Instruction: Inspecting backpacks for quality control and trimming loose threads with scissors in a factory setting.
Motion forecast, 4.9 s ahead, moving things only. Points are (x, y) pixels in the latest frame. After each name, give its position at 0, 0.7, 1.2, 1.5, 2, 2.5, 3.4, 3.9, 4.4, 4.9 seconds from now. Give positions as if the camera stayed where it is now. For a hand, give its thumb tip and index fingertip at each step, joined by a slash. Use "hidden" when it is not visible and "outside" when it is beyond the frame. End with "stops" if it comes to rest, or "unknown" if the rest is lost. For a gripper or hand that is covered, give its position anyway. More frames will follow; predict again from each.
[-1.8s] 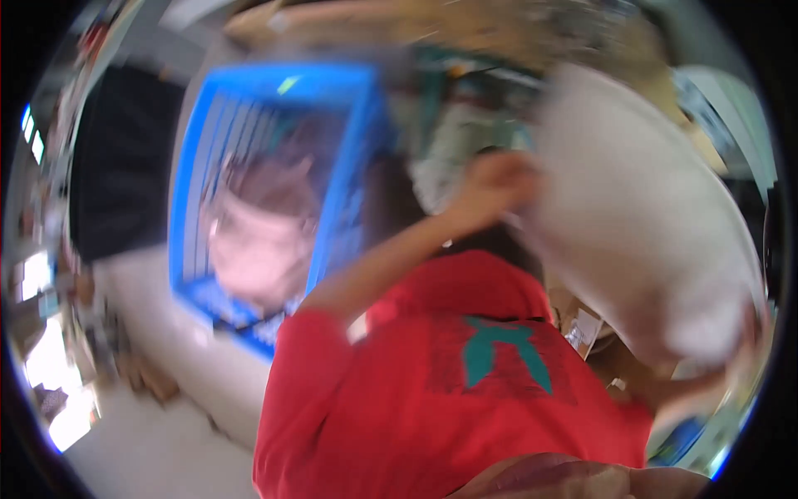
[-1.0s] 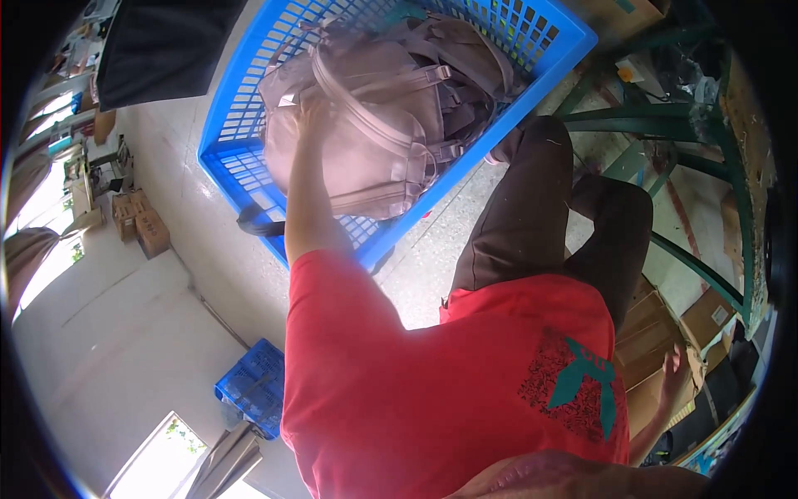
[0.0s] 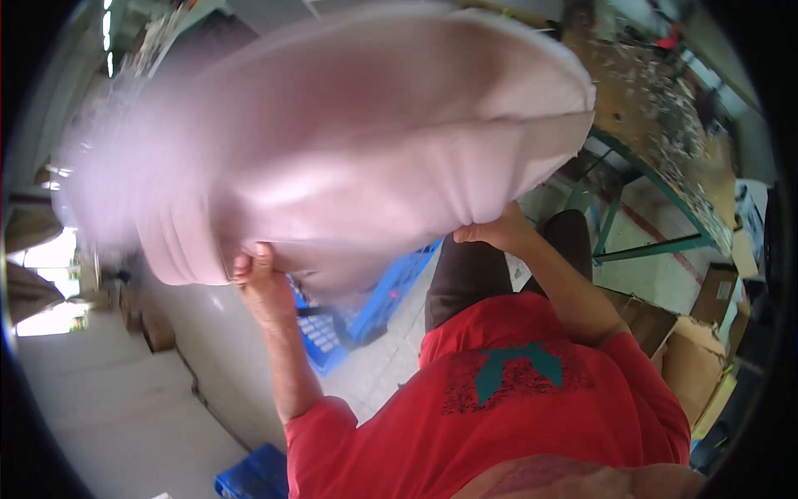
pink backpack: (349, 150) (729, 189) (725, 169) (723, 174) (637, 176) (755, 260) (743, 185) (732, 135) (728, 124) (625, 177)
left hand: (258, 246)/(253, 232) (535, 52)/(523, 31) (554, 52)/(544, 34) (559, 58)/(552, 39) (453, 138)/(452, 129) (519, 146)/(545, 131) (444, 87)/(442, 84) outside outside (469, 65)/(453, 47)
right hand: (449, 246)/(442, 203) (650, 209)/(642, 193) (650, 207)/(644, 196) (644, 222)/(640, 213) (575, 299)/(573, 275) (643, 268)/(634, 211) (659, 174)/(656, 165) (677, 133)/(664, 120) (679, 142)/(665, 128) (679, 185)/(668, 170)

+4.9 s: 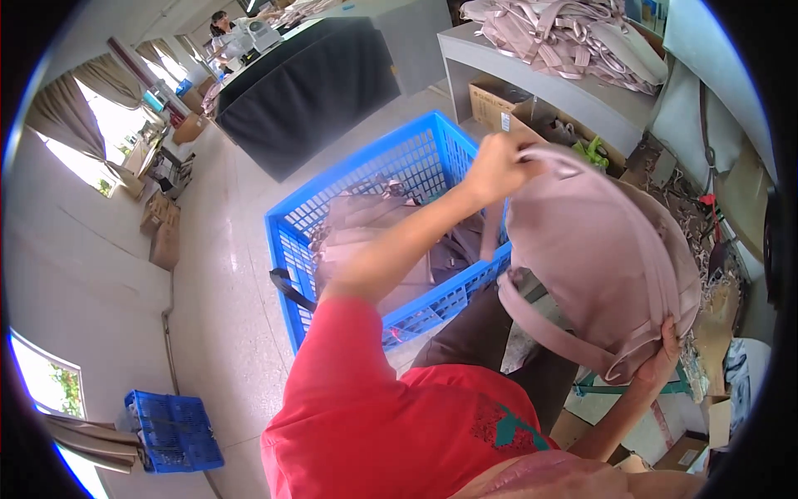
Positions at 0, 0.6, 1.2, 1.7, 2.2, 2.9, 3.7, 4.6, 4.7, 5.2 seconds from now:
pink backpack: (598, 256) (566, 266) (530, 211) (497, 210) (514, 305) (575, 295) (629, 303) (626, 314) (626, 317) (627, 321)
left hand: (541, 170)/(536, 153) (428, 236)/(428, 224) (441, 159)/(435, 144) (413, 145)/(410, 138) (521, 398)/(523, 383) (544, 195)/(546, 180) (668, 195)/(667, 182) (672, 216)/(669, 191) (671, 219)/(671, 202) (673, 225)/(673, 216)
right hand: (671, 319)/(668, 308) (638, 307)/(649, 272) (604, 299)/(603, 283) (580, 297)/(577, 283) (564, 293)/(565, 269) (635, 371)/(639, 357) (647, 398)/(647, 384) (640, 411)/(644, 399) (639, 413)/(643, 400) (636, 421)/(639, 409)

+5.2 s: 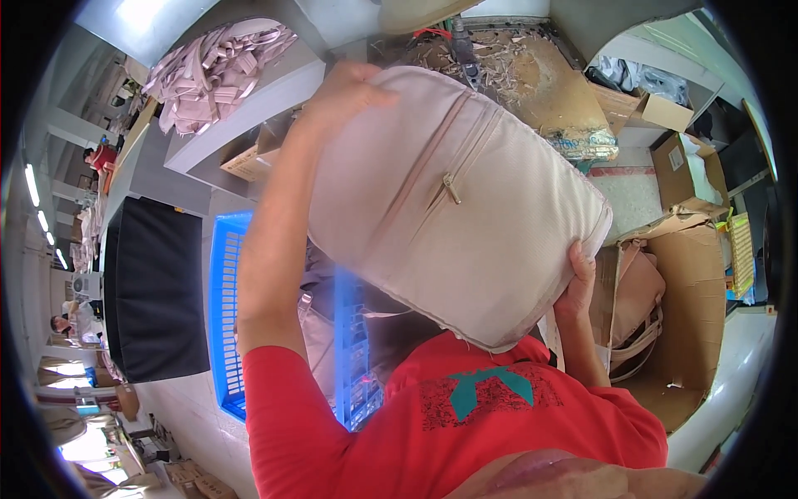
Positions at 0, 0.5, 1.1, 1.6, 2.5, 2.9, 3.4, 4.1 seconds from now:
pink backpack: (455, 210) (456, 212) (374, 214) (377, 239) (340, 259) (380, 232) (387, 204) (393, 191)
left hand: (393, 99)/(393, 89) (362, 114)/(365, 106) (252, 166)/(252, 159) (272, 216)/(258, 171) (176, 322)/(219, 264) (257, 229)/(234, 189) (255, 187)/(236, 154) (263, 165)/(250, 133)
right hand: (577, 245)/(570, 229) (574, 232)/(565, 218) (480, 172)/(469, 165) (425, 207)/(411, 187) (480, 238)/(469, 223) (501, 192)/(498, 176) (494, 139)/(491, 131) (505, 132)/(505, 125)

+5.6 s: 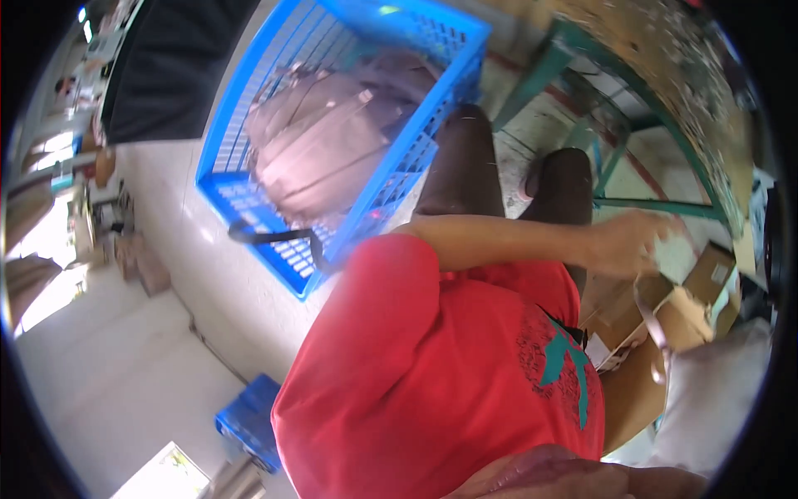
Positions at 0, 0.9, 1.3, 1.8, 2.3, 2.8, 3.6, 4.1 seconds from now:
pink backpack: (711, 399) hidden hidden (694, 346) hidden hidden hidden hidden
pink backpack: (322, 147) (319, 129) (296, 71) (577, 88) (569, 112) (518, 123) (399, 128) (406, 176)
left hand: (651, 260)/(665, 238) (315, 137)/(312, 127) (270, 59)/(227, 26) outside (467, 24)/(466, 15) (437, 79)/(436, 52) (295, 147)/(320, 130) (319, 173)/(327, 164)
right hand: (729, 407)/(733, 404) (576, 165)/(571, 145) (428, 113)/(413, 82) (631, 186)/(630, 162) (641, 199)/(648, 171) (632, 163)/(632, 138) (511, 193)/(513, 189) (507, 192)/(504, 188)

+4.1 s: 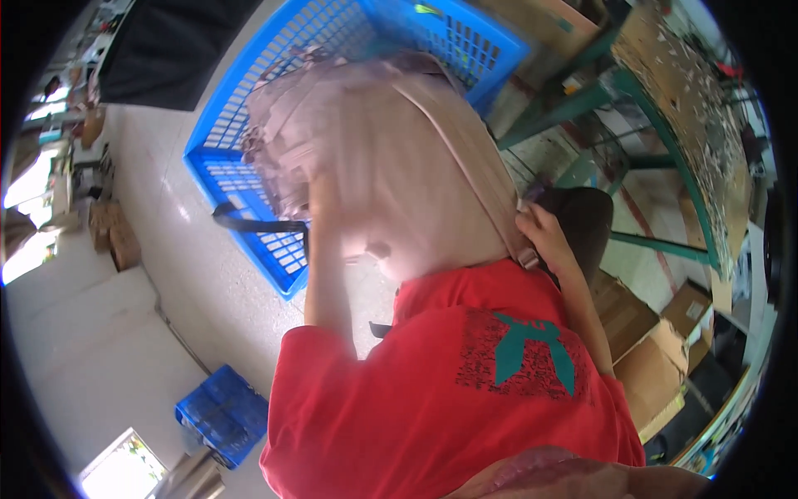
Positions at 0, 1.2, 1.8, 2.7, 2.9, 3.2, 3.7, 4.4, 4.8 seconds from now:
pink backpack: (418, 181) (412, 200) (400, 215) (405, 199) (403, 192) (414, 205) (414, 210) (457, 142) (482, 172)
yellow-handled scissors: hidden hidden hidden hidden hidden hidden hidden (625, 192) (694, 219)
left hand: (323, 163)/(332, 155) (351, 198)/(341, 201) (355, 209)/(357, 211) (333, 194)/(334, 197) (333, 190)/(334, 194) (343, 198)/(346, 198) (347, 177)/(354, 174) (354, 114)/(332, 75) (374, 133)/(337, 93)
right hand: (520, 213)/(515, 208) (548, 203)/(544, 205) (535, 258)/(535, 257) (487, 261)/(483, 260) (487, 270)/(484, 267) (499, 265)/(498, 262) (516, 268)/(515, 263) (610, 185)/(621, 177) (653, 229)/(672, 184)

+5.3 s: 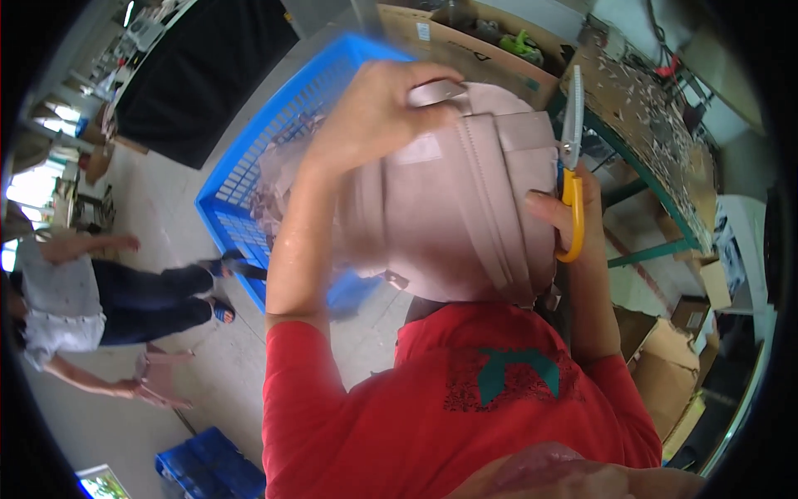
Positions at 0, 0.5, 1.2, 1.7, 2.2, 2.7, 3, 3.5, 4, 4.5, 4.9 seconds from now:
pink backpack: (455, 200) (490, 192) (483, 183) (483, 181) (484, 179) (483, 183) (487, 183) (454, 204) (439, 221) (438, 206) (439, 206)
yellow-handled scissors: (571, 168) (584, 197) (559, 183) (561, 175) (568, 169) (566, 164) (587, 166) (576, 149) (573, 134) (554, 160) (554, 160)
left hand: (452, 115)/(454, 77) (447, 99)/(450, 78) (444, 96)/(446, 80) (445, 100)/(447, 82) (455, 101)/(455, 86) (451, 106)/(451, 87) (445, 96)/(447, 80) (483, 115)/(482, 90) (369, 143)/(342, 103) (313, 162)/(312, 149) (174, 139)/(122, 81)
right hand: (532, 201)/(541, 142) (567, 221)/(591, 167) (543, 206)/(563, 164) (545, 199)/(565, 156) (550, 189)/(571, 150) (553, 183)/(565, 150) (572, 174)/(574, 146) (545, 165)/(548, 139) (542, 149)/(532, 132) (528, 193)/(519, 152) (531, 192)/(520, 154)

